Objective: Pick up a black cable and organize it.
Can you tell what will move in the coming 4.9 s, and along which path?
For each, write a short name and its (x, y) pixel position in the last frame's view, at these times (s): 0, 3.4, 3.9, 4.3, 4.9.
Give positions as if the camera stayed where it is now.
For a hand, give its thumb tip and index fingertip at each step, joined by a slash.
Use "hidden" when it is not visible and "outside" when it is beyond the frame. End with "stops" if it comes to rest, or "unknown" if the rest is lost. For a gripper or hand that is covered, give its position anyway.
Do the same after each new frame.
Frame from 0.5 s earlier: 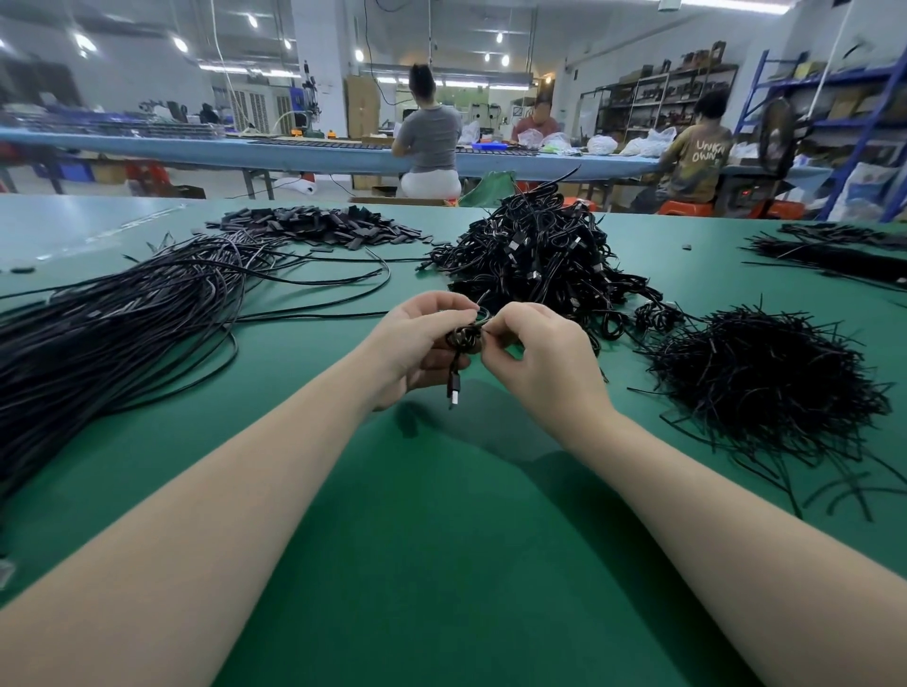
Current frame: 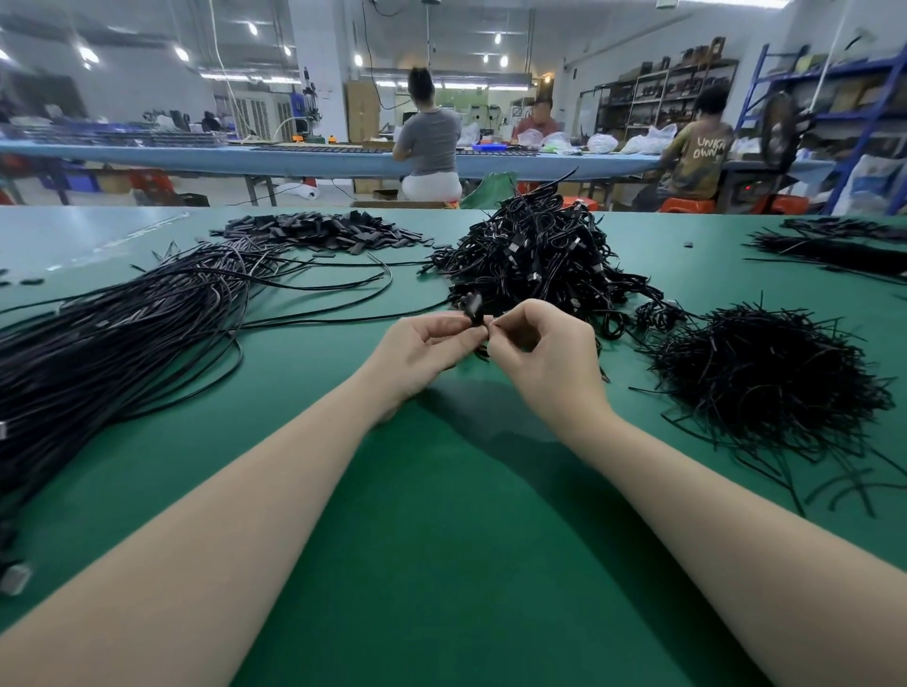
black USB cable: hidden (312, 214) (516, 288) (442, 280) (432, 302)
left hand: (481, 334)/(488, 328) (409, 60)/(411, 78) (474, 326)/(466, 332) (368, 196)/(369, 206) (416, 146)/(407, 178)
right hand: (491, 330)/(495, 337) (459, 321)/(492, 256) (550, 269)/(552, 288) (467, 304)/(459, 334) (461, 313)/(496, 351)

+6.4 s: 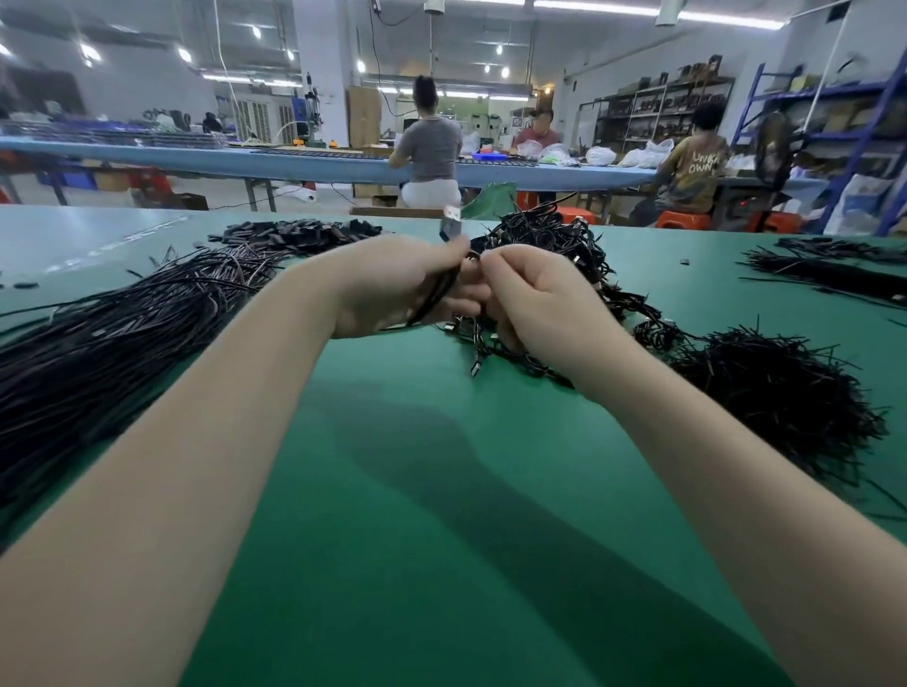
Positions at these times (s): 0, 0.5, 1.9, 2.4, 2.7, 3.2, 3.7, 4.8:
black USB cable: (441, 288) (449, 287) (485, 320) (488, 366) (497, 365) (453, 325) (449, 325) (550, 372)
black twist tie: hidden hidden hidden hidden hidden (642, 412) (628, 375) (536, 359)
left hand: (475, 239)/(490, 285) (469, 215)/(479, 237) (496, 291)/(514, 319) (457, 373)/(481, 340) (482, 380)/(464, 375) (454, 336)/(437, 369) (448, 335)/(446, 366) (537, 376)/(508, 384)
right hand: (487, 253)/(465, 288) (474, 309)/(451, 315) (480, 342)/(492, 363) (491, 370)/(512, 394) (507, 363)/(534, 373) (627, 426)/(643, 405) (594, 351)/(596, 352) (533, 347)/(539, 354)

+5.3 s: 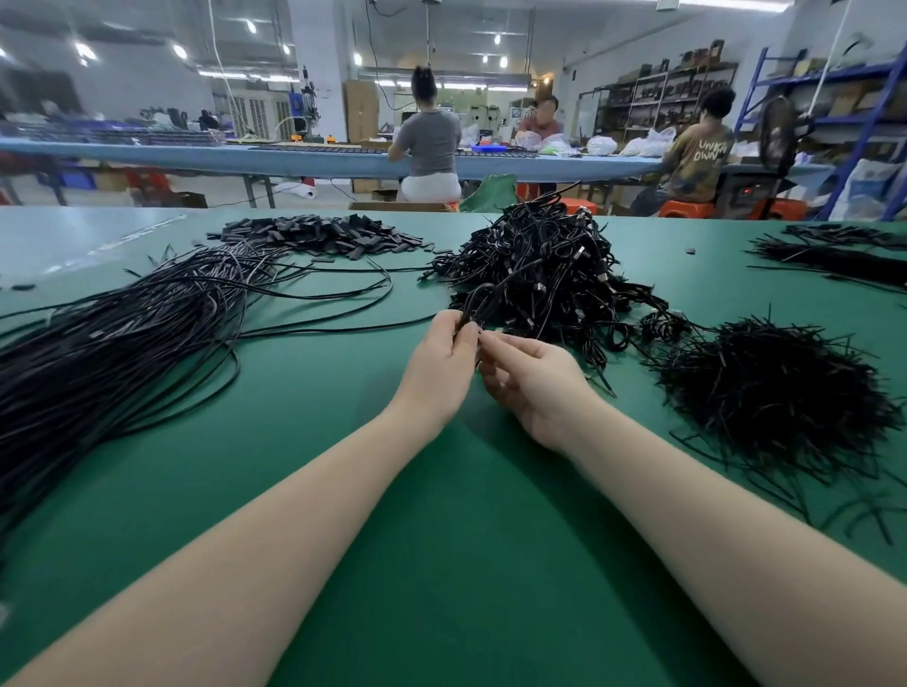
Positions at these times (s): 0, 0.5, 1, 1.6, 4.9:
black USB cable: (472, 314) (493, 313) (490, 320) (484, 351) hidden
black twist tie: (478, 337) (494, 335) (492, 331) (494, 368) hidden
left hand: (469, 320)/(478, 329) (485, 317)/(485, 336) (483, 294)/(496, 331) (487, 354)/(500, 331) (464, 190)/(432, 194)
right hand: (479, 338)/(477, 340) (497, 334)/(498, 345) (505, 333)/(511, 339) (496, 341)/(497, 350) (473, 352)/(503, 292)

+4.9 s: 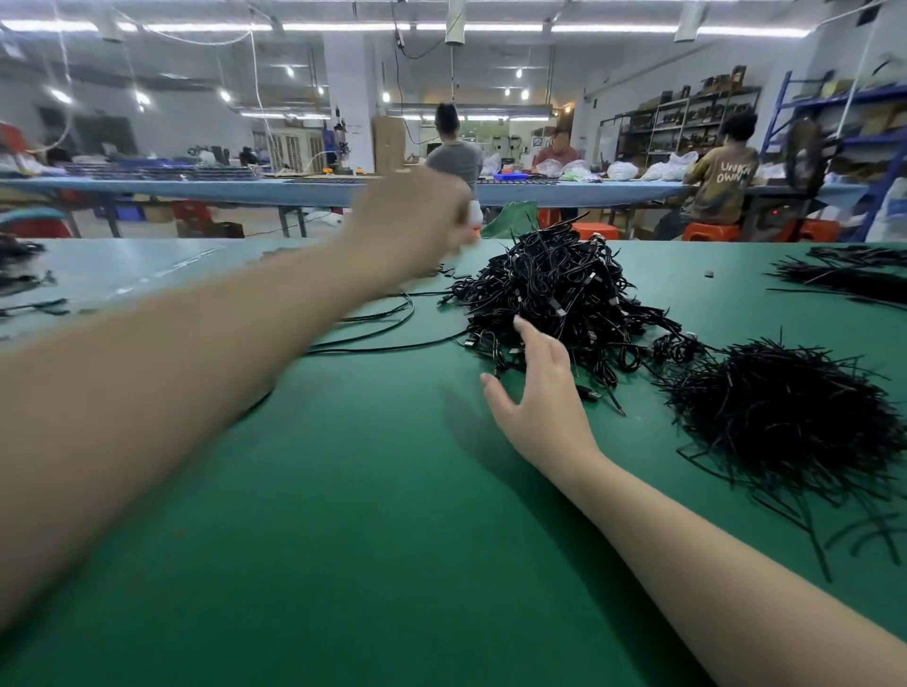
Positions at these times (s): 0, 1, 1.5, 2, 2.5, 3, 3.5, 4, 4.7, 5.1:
black USB cable: (442, 266) (436, 338) (445, 372) (423, 316) (463, 304) (456, 329) (472, 321) (476, 363) (493, 361) (506, 354)
left hand: (479, 225)/(449, 228) (400, 243)/(425, 251) (474, 352)/(472, 386) (410, 198)/(459, 205) (468, 264)/(495, 288) (489, 300)/(484, 333) (473, 266)/(499, 279) (489, 307)/(495, 328) (507, 314)/(527, 335) (509, 318)/(537, 338)
right hand: (488, 371)/(516, 316) (468, 371)/(459, 391) (493, 348)/(496, 345) (438, 383)/(423, 401) (490, 335)/(494, 325) (505, 332)/(532, 365) (487, 351)/(478, 381) (493, 353)/(484, 372) (473, 359)/(473, 378) (505, 359)/(509, 370)

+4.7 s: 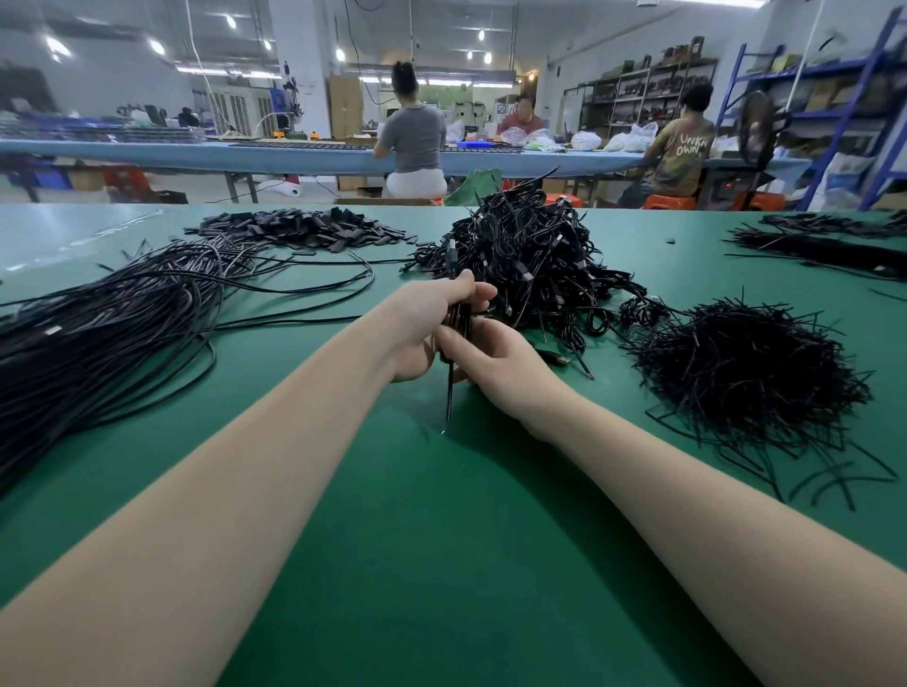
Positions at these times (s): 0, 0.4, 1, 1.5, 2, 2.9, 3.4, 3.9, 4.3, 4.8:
black USB cable: (456, 326) (471, 319) (470, 340) (431, 309) (427, 301) (443, 311) (442, 321) (473, 340) (504, 323) (446, 302)
black twist tie: hidden hidden hidden (679, 428) (674, 437) (601, 397) (451, 343) (463, 333) (486, 321) (456, 324)
left hand: (471, 275)/(492, 297) (473, 279)/(503, 300) (444, 358)/(447, 318) (426, 321)/(414, 345) (433, 313)/(419, 350) (445, 325)/(428, 357) (451, 330)/(434, 353) (468, 340)/(447, 337) (493, 339)/(477, 344) (450, 308)/(454, 314)
right hand: (435, 324)/(435, 344) (469, 324)/(474, 336) (477, 342)/(499, 361) (567, 319)/(598, 301) (660, 441)/(672, 427) (563, 367)/(572, 378) (447, 306)/(436, 300) (447, 310)/(439, 310) (490, 319)/(487, 331) (458, 323)/(455, 323)

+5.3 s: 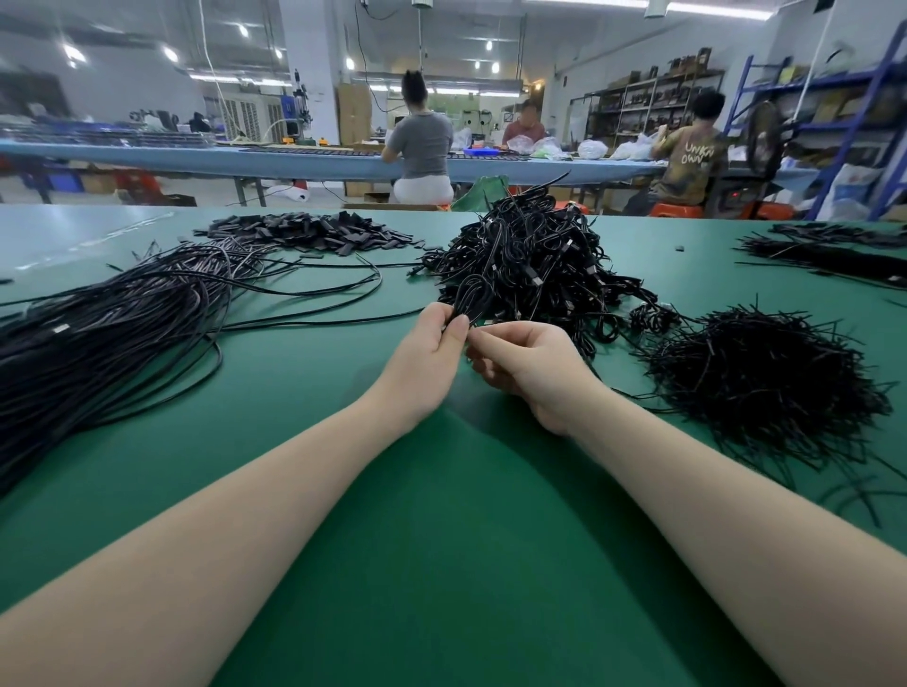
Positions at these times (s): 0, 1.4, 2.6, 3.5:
black USB cable: (462, 306) (479, 315) (481, 336) (456, 306)
black twist tie: (468, 330) (483, 306) (475, 311) (464, 304)
left hand: (463, 314)/(459, 335) (466, 310)/(478, 312) (466, 326)/(479, 293) (462, 300)/(470, 306)
right hand: (465, 332)/(463, 339) (497, 311)/(506, 322) (492, 322)/(483, 307) (491, 306)/(486, 310)

